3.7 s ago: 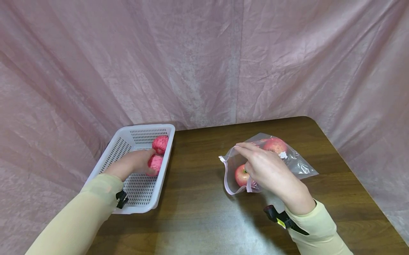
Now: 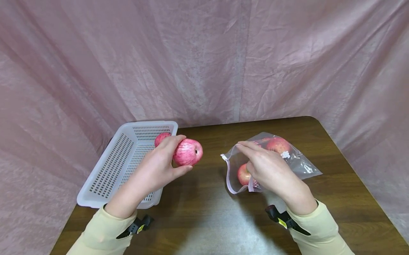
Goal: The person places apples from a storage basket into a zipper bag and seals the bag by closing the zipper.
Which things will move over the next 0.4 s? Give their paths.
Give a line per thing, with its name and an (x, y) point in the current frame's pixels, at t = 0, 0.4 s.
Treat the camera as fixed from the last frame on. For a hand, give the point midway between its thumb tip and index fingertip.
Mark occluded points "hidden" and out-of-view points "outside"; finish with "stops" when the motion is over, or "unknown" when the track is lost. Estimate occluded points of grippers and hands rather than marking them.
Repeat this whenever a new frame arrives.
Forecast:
red streaked apple: (188, 152) (202, 157)
left hand: (187, 153) (200, 158)

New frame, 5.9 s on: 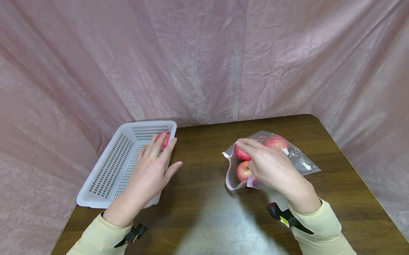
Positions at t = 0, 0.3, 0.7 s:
left hand: (177, 151) (169, 147) (163, 142)

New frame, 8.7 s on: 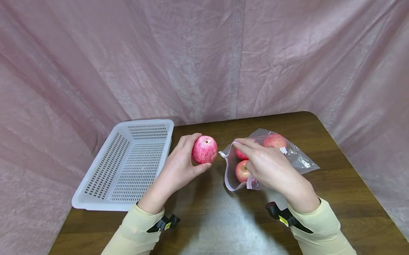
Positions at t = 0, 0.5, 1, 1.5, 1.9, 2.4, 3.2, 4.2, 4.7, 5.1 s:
red streaked apple: (242, 152) (242, 152) hidden hidden hidden hidden hidden (224, 150) (220, 150) (220, 152)
red streaked apple: (204, 149) (223, 161) (236, 164) (242, 159) (242, 151) (243, 151) (243, 151) (238, 148) stops
clear zipper bag: (267, 159) (268, 158) (268, 158) (269, 158) (269, 158) (268, 158) (267, 158) (242, 158) (241, 159) (239, 159)
left hand: (204, 151) (221, 162) (233, 166) (235, 165) (236, 163) (220, 151) (224, 154) (207, 146) stops
right hand: (240, 152) (241, 152) (241, 151) (242, 150) (243, 150) (244, 149) (245, 150) (260, 141) (262, 145) (257, 166)

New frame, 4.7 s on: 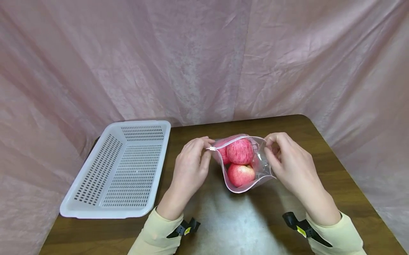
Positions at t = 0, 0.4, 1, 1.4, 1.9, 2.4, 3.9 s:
red streaked apple: (222, 153) (222, 155) (220, 153) (222, 156) (226, 161) (227, 161) hidden
red streaked apple: (240, 151) (239, 151) (240, 148) (240, 144) (237, 142) (242, 145) hidden
clear zipper bag: (243, 162) (242, 162) (242, 158) (244, 153) (245, 150) (249, 152) (247, 154)
left hand: (207, 149) (208, 147) (205, 145) (202, 144) (210, 149) (219, 156) (220, 159)
right hand: (265, 147) (260, 169) (274, 165) (284, 146) (280, 128) (285, 146) (228, 157)

